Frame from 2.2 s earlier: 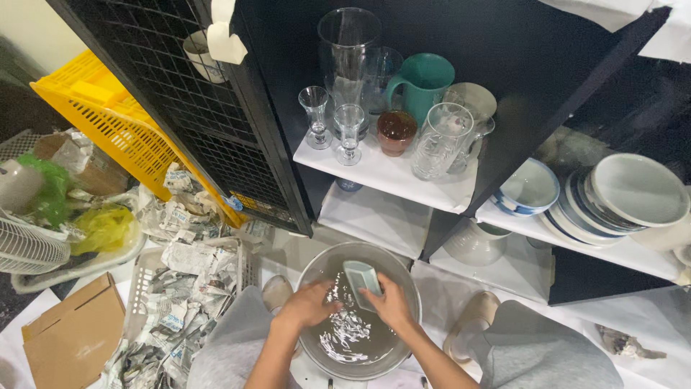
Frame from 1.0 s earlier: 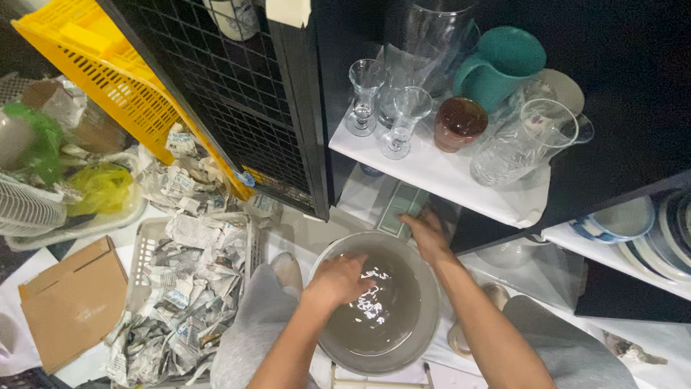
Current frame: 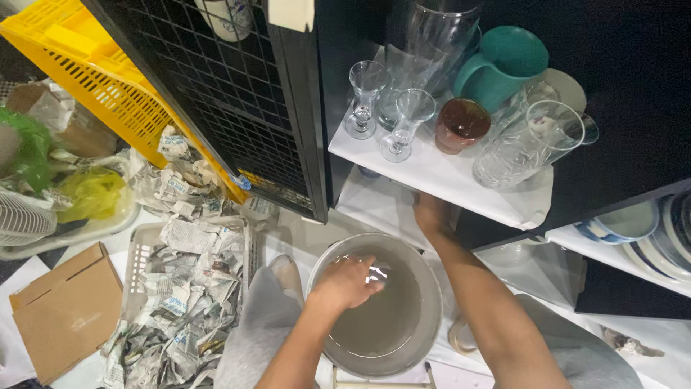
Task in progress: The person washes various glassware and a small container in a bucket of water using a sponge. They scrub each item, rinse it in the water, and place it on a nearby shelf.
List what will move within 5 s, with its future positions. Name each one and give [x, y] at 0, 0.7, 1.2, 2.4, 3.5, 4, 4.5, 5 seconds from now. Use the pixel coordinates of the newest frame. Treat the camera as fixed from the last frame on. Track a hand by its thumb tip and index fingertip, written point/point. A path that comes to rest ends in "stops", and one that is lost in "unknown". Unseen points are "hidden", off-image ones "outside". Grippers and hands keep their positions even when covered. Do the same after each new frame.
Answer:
small clear stemmed glass: [406, 125] [406, 125] [406, 125] [372, 291] [366, 322] [362, 319] [369, 304] [365, 310]
left hand: [380, 288]/[369, 258] [381, 283]/[370, 256] [380, 294]/[371, 262] [365, 304]/[359, 280] [377, 319]/[376, 321] [362, 306]/[357, 297] [369, 301]/[361, 311] [374, 324]/[371, 307]
right hand: [416, 194]/[426, 176] [396, 217]/[397, 206] [385, 179]/[405, 138] [378, 302]/[379, 291] [369, 328]/[369, 316] [366, 329]/[366, 318] [379, 308]/[378, 299] [370, 313]/[366, 296]

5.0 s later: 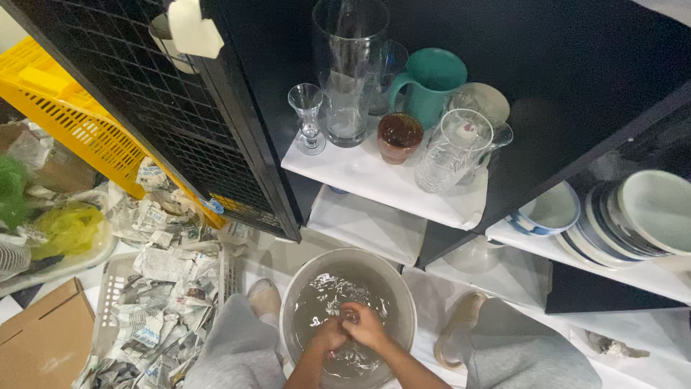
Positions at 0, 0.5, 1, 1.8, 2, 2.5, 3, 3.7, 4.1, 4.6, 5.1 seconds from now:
small clear stemmed glass: [345, 322] [350, 294] [356, 304] [354, 317] [350, 319] [337, 326] [341, 340] [353, 303] [356, 309] [357, 306] [373, 305]
left hand: [353, 335]/[352, 319] [349, 303]/[344, 284] [339, 300]/[342, 296] [342, 318]/[348, 303] [347, 314]/[340, 303] [332, 307]/[332, 301] [338, 319]/[337, 324] [356, 302]/[345, 293] [352, 290]/[353, 297] [349, 286]/[362, 303] [344, 320]/[340, 303]
right hand: [347, 324]/[343, 308] [349, 300]/[357, 282] [363, 290]/[367, 282] [362, 317]/[363, 312] [357, 309]/[361, 312] [337, 327]/[337, 328] [344, 352]/[344, 348] [351, 312]/[355, 300] [348, 322]/[361, 288] [361, 321]/[359, 299] [368, 312]/[370, 292]

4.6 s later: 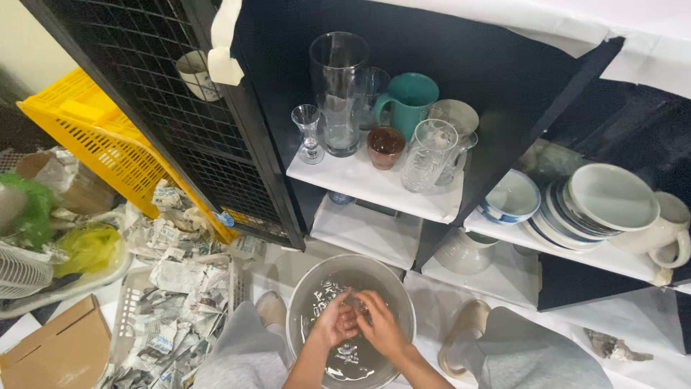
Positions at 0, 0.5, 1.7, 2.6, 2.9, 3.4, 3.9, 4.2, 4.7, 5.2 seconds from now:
small clear stemmed glass: [355, 306] [369, 302] [365, 310] [356, 308] [360, 308] [358, 300] [357, 286] [400, 227] hidden hidden
left hand: [348, 289]/[361, 307] [343, 319]/[340, 304] [337, 331]/[341, 312] [343, 327]/[337, 304] [344, 330]/[336, 301] [351, 317]/[350, 302] [351, 291]/[349, 265] [352, 288]/[342, 248] [354, 304]/[345, 276] [354, 309]/[344, 287]
right hand: [358, 317]/[355, 295] [364, 309]/[365, 290] [359, 316]/[361, 305] [350, 318]/[349, 304] [361, 317]/[360, 303] [359, 301]/[357, 290] [356, 296]/[354, 279] [385, 232]/[384, 237] [404, 209]/[406, 210] [373, 233]/[381, 223]

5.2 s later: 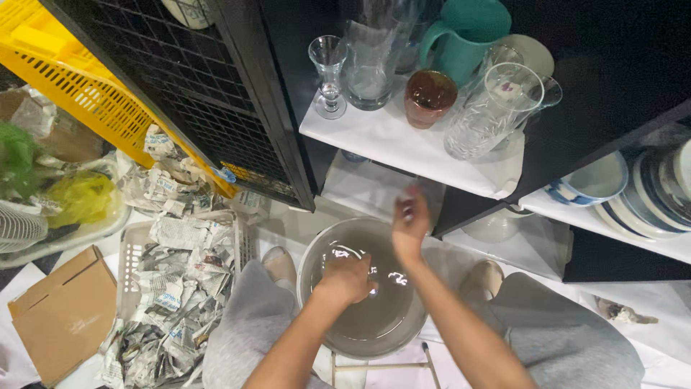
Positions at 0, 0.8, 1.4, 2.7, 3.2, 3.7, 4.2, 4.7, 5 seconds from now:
small clear stemmed glass: [329, 76] [329, 76] [326, 78] [368, 291] [368, 296] [367, 300] [372, 289] [370, 273] [370, 285]
left hand: [376, 286]/[364, 261] [376, 292]/[366, 270] [376, 294]/[369, 271] [370, 278]/[366, 274] [367, 286]/[363, 292] [366, 295]/[355, 292] [371, 287]/[372, 275] [367, 266]/[362, 256] [371, 280]/[361, 279]
right hand: [397, 201]/[406, 189] [310, 129]/[313, 87] [314, 140]/[309, 99] [371, 299]/[375, 293] [377, 310]/[373, 294] [375, 318]/[381, 308] [376, 311]/[378, 301] [376, 285]/[379, 274] [376, 288]/[383, 286]

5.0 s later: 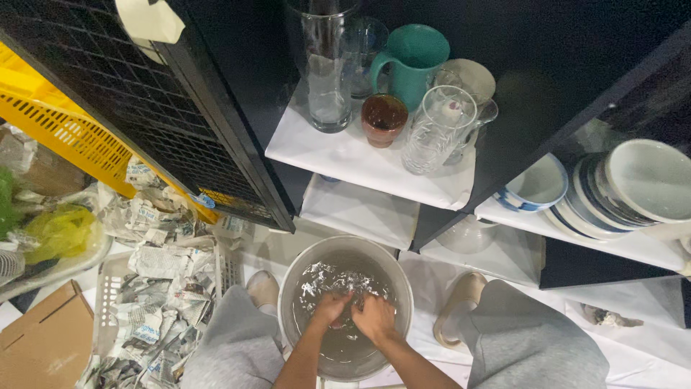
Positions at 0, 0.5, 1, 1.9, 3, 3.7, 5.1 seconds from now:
small clear stemmed glass: [352, 303] [356, 313] [351, 299] [340, 327] [348, 312] stops
left hand: [352, 298]/[344, 297] [356, 305]/[348, 308] [351, 286]/[350, 293] [351, 314]/[352, 323] [347, 299]/[352, 301] [348, 304]/[338, 294] [352, 306]/[346, 311]
right hand: [355, 305]/[363, 302] [362, 320]/[363, 313] [357, 299]/[359, 283] [346, 308]/[347, 310] [346, 313]/[357, 298] [350, 324]/[353, 306] [357, 328]/[351, 306]

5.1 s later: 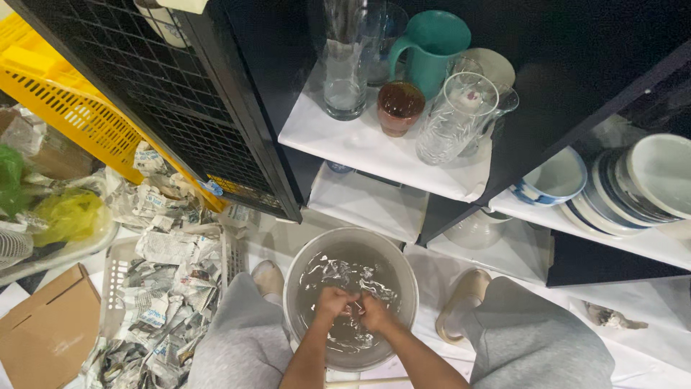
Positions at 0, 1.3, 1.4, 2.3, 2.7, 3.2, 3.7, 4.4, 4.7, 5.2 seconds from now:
small clear stemmed glass: [354, 306] [360, 275] [362, 269] [379, 284] [371, 292] [368, 297] [366, 294] [368, 292] [376, 285] [364, 295]
left hand: [359, 295]/[352, 300] [353, 270]/[364, 277] [356, 264]/[367, 271] [356, 293]/[358, 269] [353, 294]/[354, 269] [353, 303]/[352, 284] [353, 303]/[352, 286] [361, 310]/[364, 269] [380, 305]/[379, 273] [366, 284]/[358, 268]
right hand: [362, 317]/[357, 295] [360, 290]/[366, 256] [361, 286]/[371, 253] [377, 301]/[380, 279] [369, 299]/[367, 289] [365, 303]/[366, 293] [365, 305]/[366, 292] [368, 300]/[367, 286] [368, 305]/[364, 291] [351, 308]/[357, 284]

